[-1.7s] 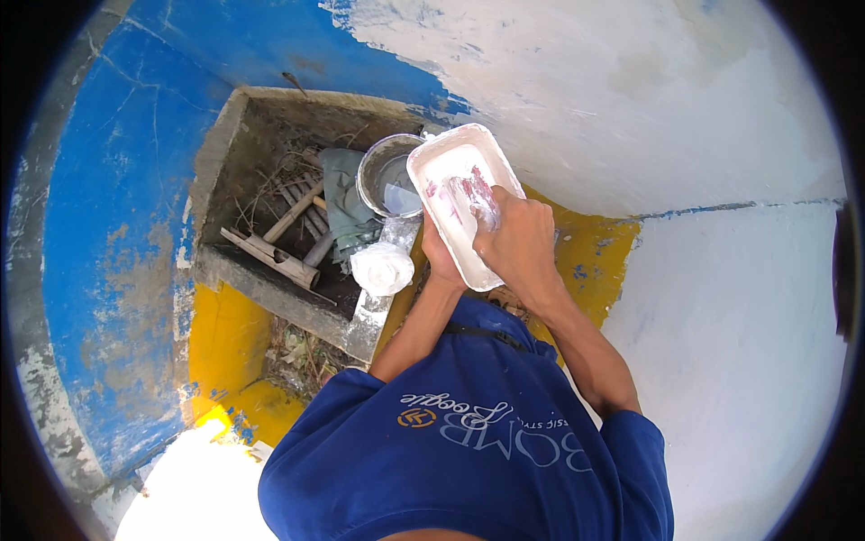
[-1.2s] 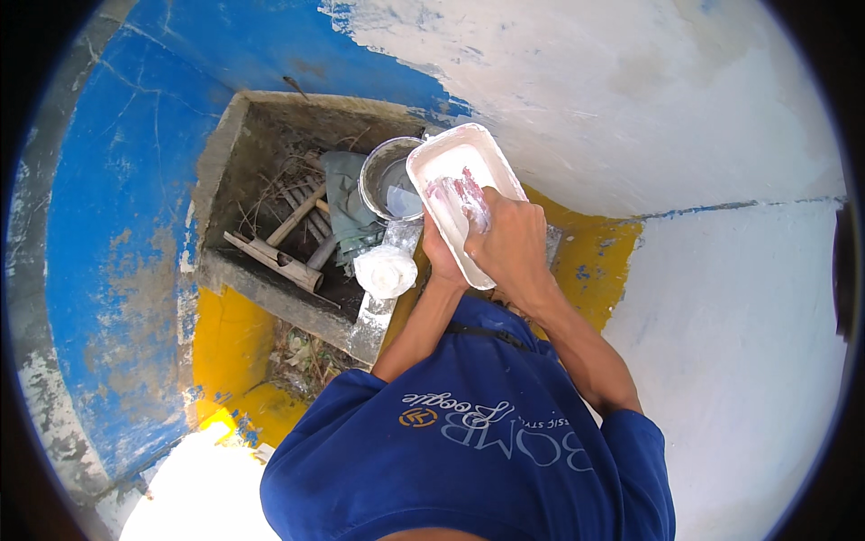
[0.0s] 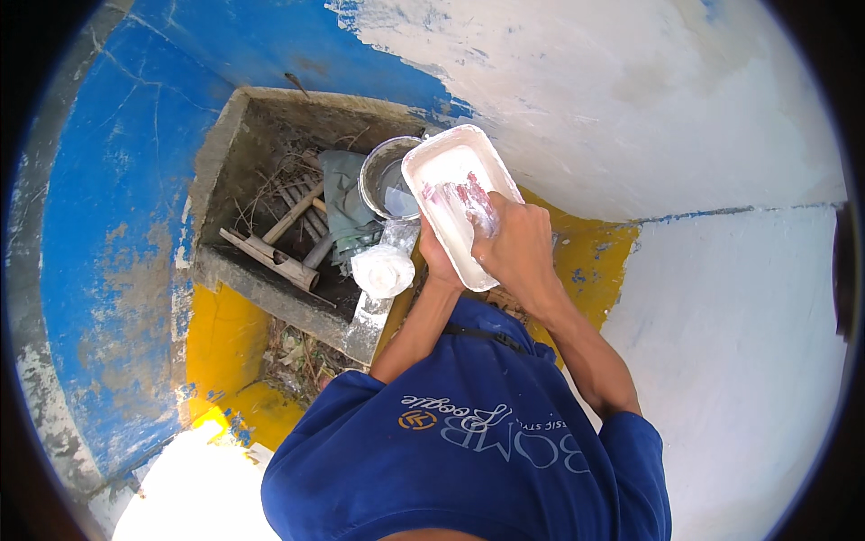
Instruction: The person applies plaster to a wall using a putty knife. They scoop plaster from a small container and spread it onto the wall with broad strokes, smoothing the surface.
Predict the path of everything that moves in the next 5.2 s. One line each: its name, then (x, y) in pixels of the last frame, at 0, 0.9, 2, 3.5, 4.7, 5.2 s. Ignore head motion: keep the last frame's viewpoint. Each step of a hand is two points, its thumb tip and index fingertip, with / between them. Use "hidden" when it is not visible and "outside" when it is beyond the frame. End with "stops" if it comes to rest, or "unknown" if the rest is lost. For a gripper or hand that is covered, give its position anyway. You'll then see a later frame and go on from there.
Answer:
pink rectangular plaster tub: (462, 206) (476, 214) (469, 216) (473, 210) (464, 211) (483, 210)
red plaster-coated putty knife: (468, 207) (472, 231) (476, 221) (482, 212) (488, 201) (499, 215)
left hand: (419, 206)/(451, 178) (426, 212)/(463, 186) (418, 212)/(459, 186) (434, 208)/(458, 178) (426, 206)/(456, 177) (436, 205)/(474, 182)
right hand: (483, 229)/(488, 211) (489, 247)/(488, 231) (489, 242)/(489, 220) (493, 232)/(500, 212) (496, 224)/(500, 201) (510, 240)/(510, 219)

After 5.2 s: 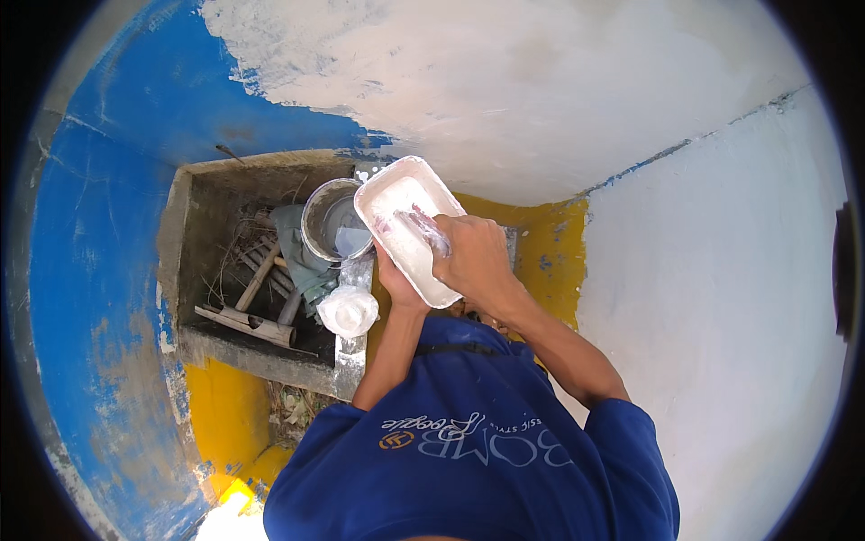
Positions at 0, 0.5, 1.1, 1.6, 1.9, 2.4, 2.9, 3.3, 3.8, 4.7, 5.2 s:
pink rectangular plaster tub: (415, 230) (438, 225) (476, 221) (494, 221) (479, 225) (472, 223) (464, 228) (455, 225) (437, 224) (416, 220) (407, 220)
red plaster-coated putty knife: (424, 231) (451, 220) (495, 222) (511, 221) (497, 237) (481, 239) (474, 240) (504, 249) outside (623, 4) (595, 9)
left hand: (370, 238)/(400, 206) (396, 228)/(427, 199) (431, 223)/(470, 197) (447, 219)/(483, 193) (425, 226)/(465, 197) (423, 228)/(460, 202) (412, 227)/(452, 202) (413, 222)/(442, 204) (393, 223)/(425, 202) (375, 221)/(408, 199) (365, 222)/(399, 200)
right hand: (441, 251)/(436, 232) (467, 245)/(463, 226) (505, 243)/(505, 225) (526, 241)/(525, 225) (510, 250)/(509, 232) (500, 254)/(496, 239) (477, 227)/(476, 223) (518, 234)/(504, 232) (650, 21)/(653, 11) (606, 43)/(620, 7) (576, 48)/(587, 13)

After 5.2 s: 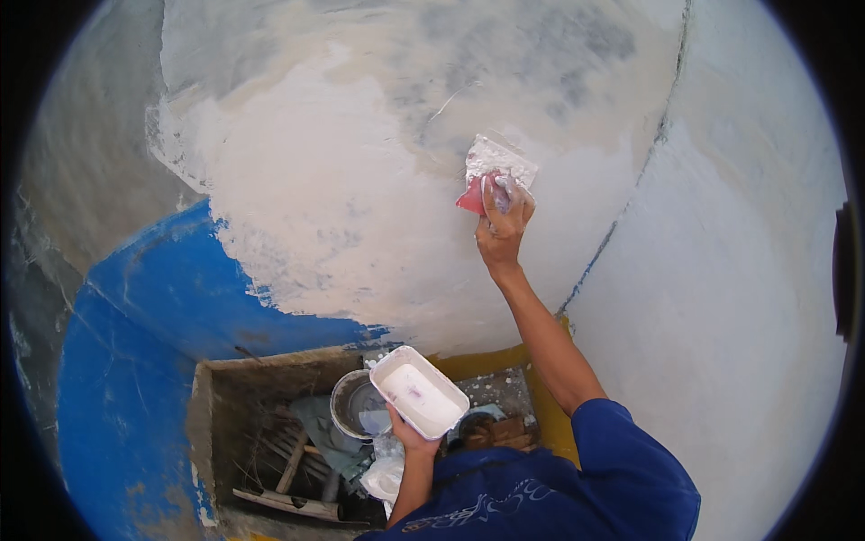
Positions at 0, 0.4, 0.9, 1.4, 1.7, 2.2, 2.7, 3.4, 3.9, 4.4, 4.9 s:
red plaster-coated putty knife: (495, 176) (557, 172) (499, 203) (568, 187) (440, 228) (446, 223) (439, 227) (439, 239) (407, 222) (415, 187) (395, 227)
right hand: (494, 214)/(489, 186) (553, 204)/(557, 172) (491, 240)/(481, 210) (563, 208)/(572, 181) (458, 255)/(442, 228) (463, 252)/(443, 226) (448, 255)/(426, 234) (464, 263)/(441, 242) (429, 248)/(401, 225) (434, 220)/(412, 192) (408, 257)/(380, 234)

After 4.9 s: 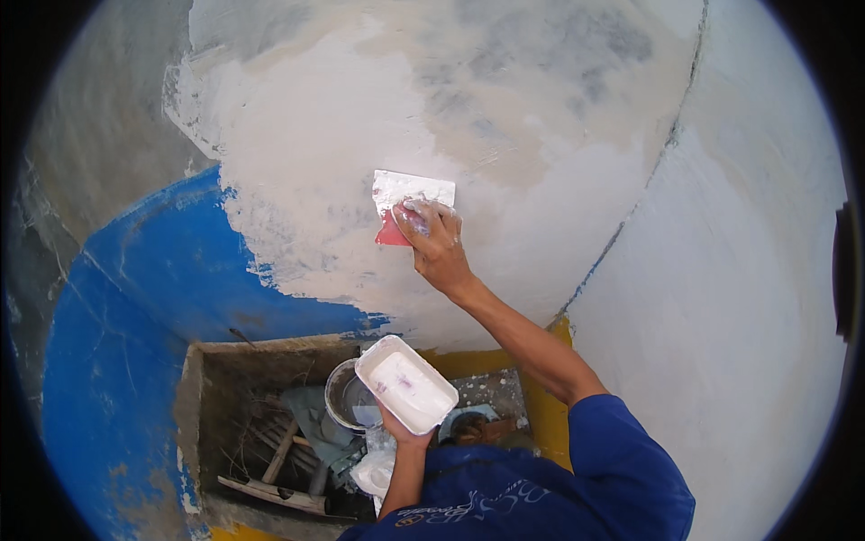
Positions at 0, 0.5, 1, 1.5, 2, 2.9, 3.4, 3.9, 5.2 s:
pink rectangular plaster tub: (407, 384) (403, 389) (404, 387) (406, 388) (400, 388) (389, 388) stops
red plaster-coated putty knife: (411, 208) (451, 200) (431, 179) (453, 207) (479, 181) (547, 183) (549, 153) (489, 174) (510, 217)
right hand: (421, 240)/(395, 214) (461, 232)/(442, 204) (445, 212)/(420, 184) (455, 234)/(436, 212) (474, 218)/(473, 183) (535, 199)/(549, 173) (538, 180)/(552, 146) (477, 213)/(472, 181) (506, 241)/(504, 215)

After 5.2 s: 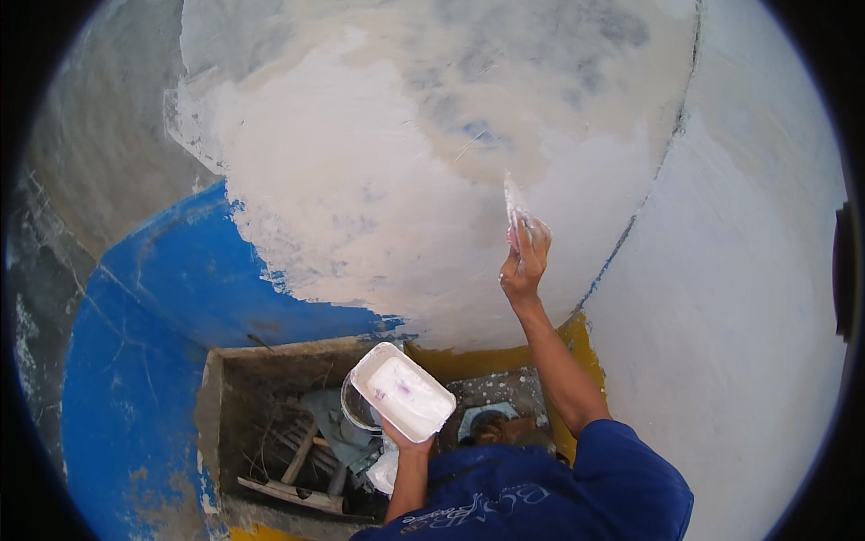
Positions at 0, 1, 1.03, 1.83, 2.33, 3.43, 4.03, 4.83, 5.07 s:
red plaster-coated putty knife: (518, 216) (417, 207) (426, 204) (475, 195) (509, 162) (465, 204) (466, 209) (561, 179) (529, 126)
right hand: (515, 240)/(510, 214) (437, 237)/(415, 202) (442, 235)/(425, 200) (475, 232)/(473, 197) (503, 199)/(502, 162) (469, 239)/(461, 208) (481, 242)/(459, 213) (552, 201)/(555, 171) (531, 162)/(521, 127)

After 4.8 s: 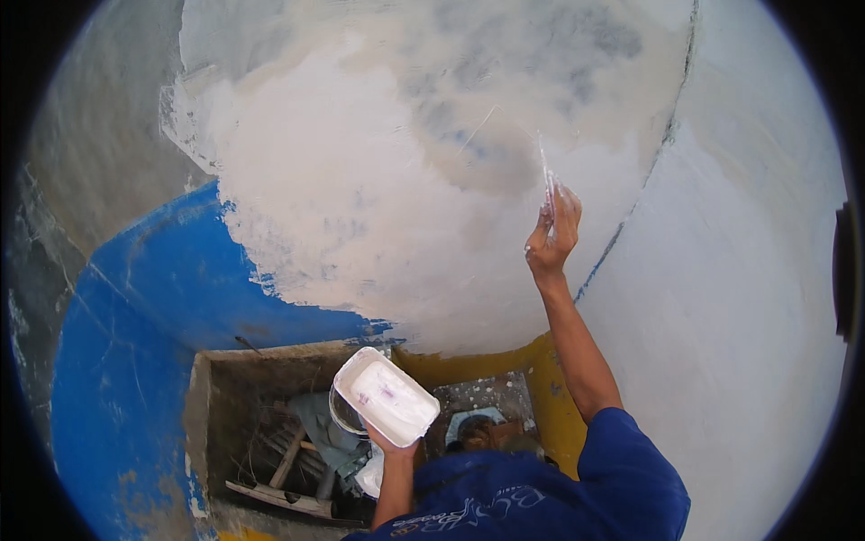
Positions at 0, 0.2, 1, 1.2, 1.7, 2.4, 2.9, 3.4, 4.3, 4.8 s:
red plaster-coated putty knife: (549, 187) (519, 135) (506, 210) (555, 178) (501, 156) (491, 198) (509, 138) (482, 170) (467, 251) (512, 109)
right hand: (539, 208)/(543, 178) (519, 170)/(510, 135) (507, 234)/(501, 211) (539, 203)/(544, 175) (485, 201)/(473, 167) (492, 234)/(481, 204) (503, 187)/(490, 150) (467, 212)/(452, 181) (486, 274)/(461, 257) (511, 153)/(499, 115)

